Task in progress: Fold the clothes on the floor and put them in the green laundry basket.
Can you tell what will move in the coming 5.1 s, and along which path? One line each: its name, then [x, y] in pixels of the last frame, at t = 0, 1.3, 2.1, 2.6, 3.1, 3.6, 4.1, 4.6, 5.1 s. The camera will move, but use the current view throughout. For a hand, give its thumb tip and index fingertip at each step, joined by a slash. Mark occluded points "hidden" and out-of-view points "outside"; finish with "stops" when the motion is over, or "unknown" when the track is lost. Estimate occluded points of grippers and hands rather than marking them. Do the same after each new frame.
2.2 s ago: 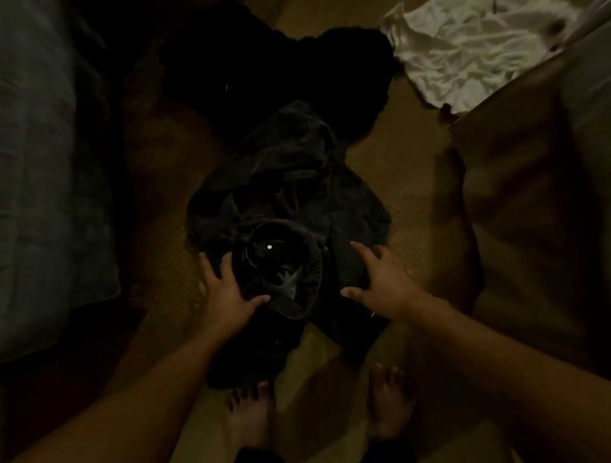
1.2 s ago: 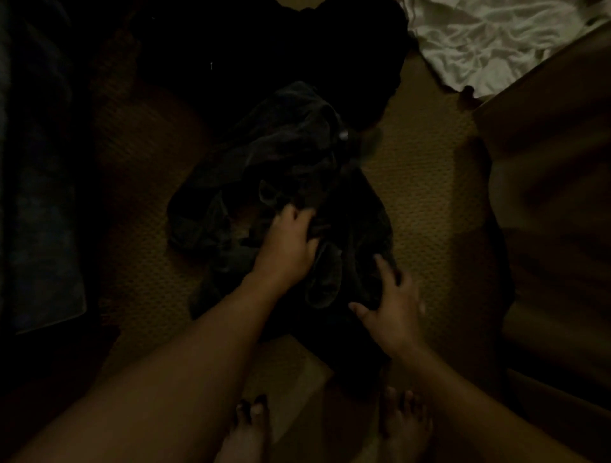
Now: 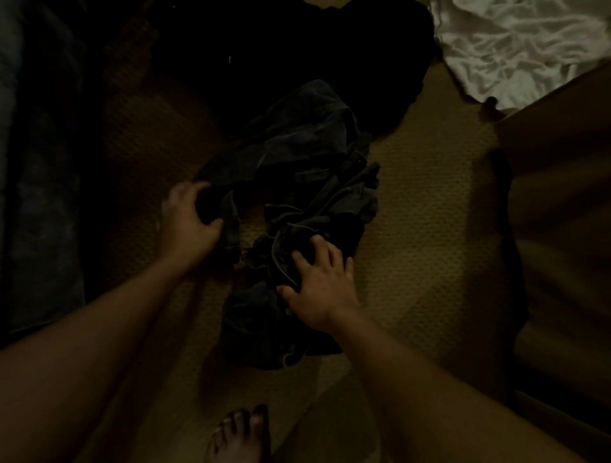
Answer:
dark gray pants: [291, 224] [302, 261] [318, 279] [344, 318] hidden hidden hidden hidden hidden
left hand: [220, 222]/[205, 188] [303, 324]/[300, 288] [334, 275]/[255, 245] [358, 336]/[306, 300] unknown
right hand: [279, 284]/[293, 247] [322, 242]/[307, 203] [342, 255]/[379, 229] [364, 308]/[401, 263] unknown

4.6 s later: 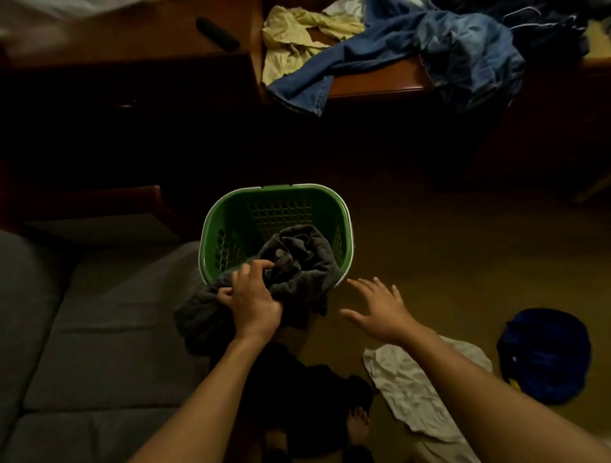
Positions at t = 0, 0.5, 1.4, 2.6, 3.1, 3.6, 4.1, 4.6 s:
dark gray pants: [272, 282] [256, 235] [293, 265] hidden hidden hidden hidden hidden
black garment with white piping: [310, 401] [310, 401] [310, 401] [310, 401] [304, 403] [323, 411] [317, 413] [317, 400]
green laundry basket: [277, 239] [285, 246] [281, 244] [298, 308] stops
left hand: [269, 299]/[271, 267] [260, 246]/[268, 222] [283, 273]/[278, 249] [295, 403]/[294, 369] [297, 402]/[300, 382] [300, 397]/[277, 381] [334, 423]/[318, 386] [322, 407]/[311, 377]
right hand: [342, 309]/[348, 276] [313, 288]/[318, 283] [314, 289]/[317, 283] [354, 415]/[353, 378] [346, 406]/[346, 388] [370, 410]/[372, 387] [339, 426]/[329, 413] [341, 402]/[352, 371]

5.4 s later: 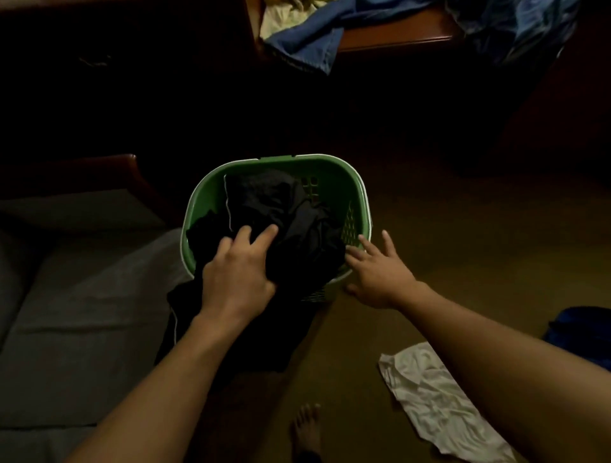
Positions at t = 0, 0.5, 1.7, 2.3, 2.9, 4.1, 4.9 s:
black garment with white piping: [263, 258] [252, 232] [303, 203] stops
white shirt: [444, 401] [444, 401] [444, 401] [444, 401] [444, 401] [464, 347] [487, 318]
green laundry basket: [277, 224] [286, 237] [269, 267] stops
left hand: [267, 275]/[269, 222] [276, 229]/[293, 207] [309, 256]/[315, 227] [483, 319]/[492, 287] [472, 374]/[491, 349] [463, 357]/[467, 329] [484, 346]/[492, 303]
right hand: [341, 281]/[339, 249] [314, 274]/[326, 274] [325, 277]/[334, 244] [505, 352]/[523, 327] [551, 400]/[569, 377] [453, 372]/[453, 357] [480, 324]/[472, 317]

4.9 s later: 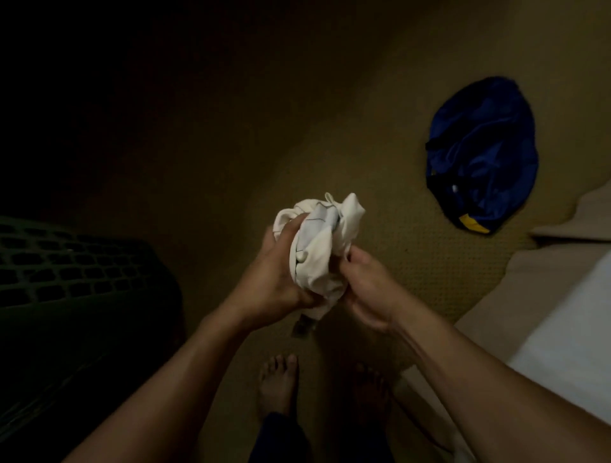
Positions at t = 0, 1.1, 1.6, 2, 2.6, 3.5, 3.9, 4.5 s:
white shirt: [318, 243] outside outside outside outside stops
green laundry basket: [76, 310] [76, 310] outside outside outside stops
left hand: [334, 296]/[315, 210] outside outside outside outside [539, 39]/outside [507, 89]/[531, 37] [459, 154]/[469, 140]
right hand: [317, 257]/[309, 244] outside outside outside outside outside [543, 137]/[575, 101] [474, 210]/[484, 191]

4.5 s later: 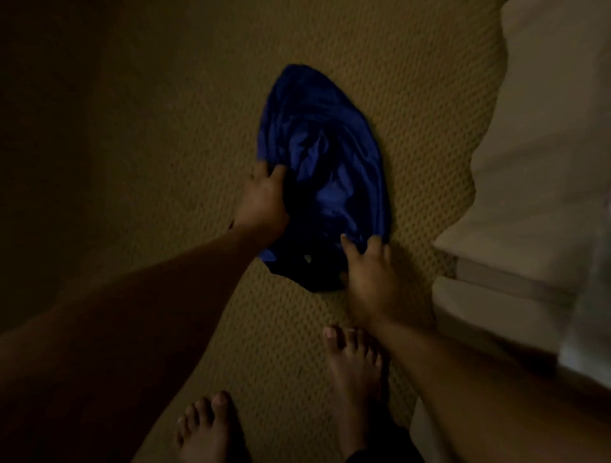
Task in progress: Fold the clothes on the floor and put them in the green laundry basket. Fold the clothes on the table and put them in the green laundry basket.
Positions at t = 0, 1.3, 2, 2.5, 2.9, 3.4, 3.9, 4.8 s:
shiny blue shorts: [323, 181] [101, 258] hidden hidden hidden [95, 274] stops

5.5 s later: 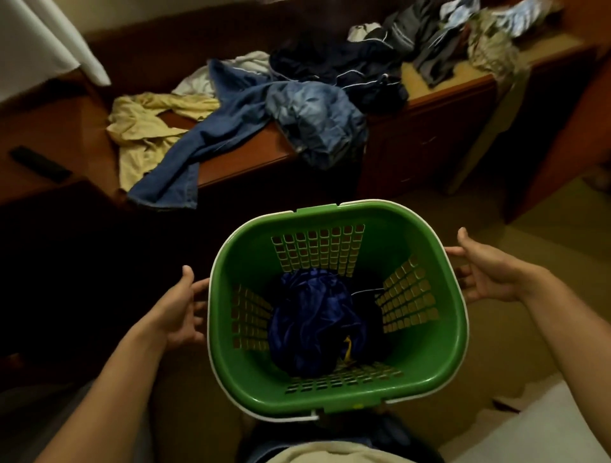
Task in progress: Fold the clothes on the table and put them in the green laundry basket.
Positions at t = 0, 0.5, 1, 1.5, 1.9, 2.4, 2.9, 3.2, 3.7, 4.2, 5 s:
green laundry basket: [337, 310] [422, 253] [440, 233] [425, 238] [428, 235] [428, 233] [428, 233] [428, 233] [428, 233] [428, 233] hidden
left hand: [190, 268]/[218, 281] [307, 222]/[318, 242] [352, 225]/[359, 236] [353, 237]/[365, 241] [353, 239]/[368, 244] [405, 218]/[386, 208] [406, 200]/[380, 185] [347, 198]/[319, 178] [255, 162]/[228, 145] [174, 107]/[153, 100] [132, 86]/[121, 73]
right hand: [457, 232]/[437, 252] [515, 176]/[496, 198] [498, 171]/[490, 185] [469, 188]/[462, 205] [468, 188]/[463, 201] [458, 193]/[452, 178] [425, 189]/[417, 163] [365, 186]/[361, 154] [278, 151]/[279, 121] [194, 99]/[199, 76] [153, 74]/[172, 66]

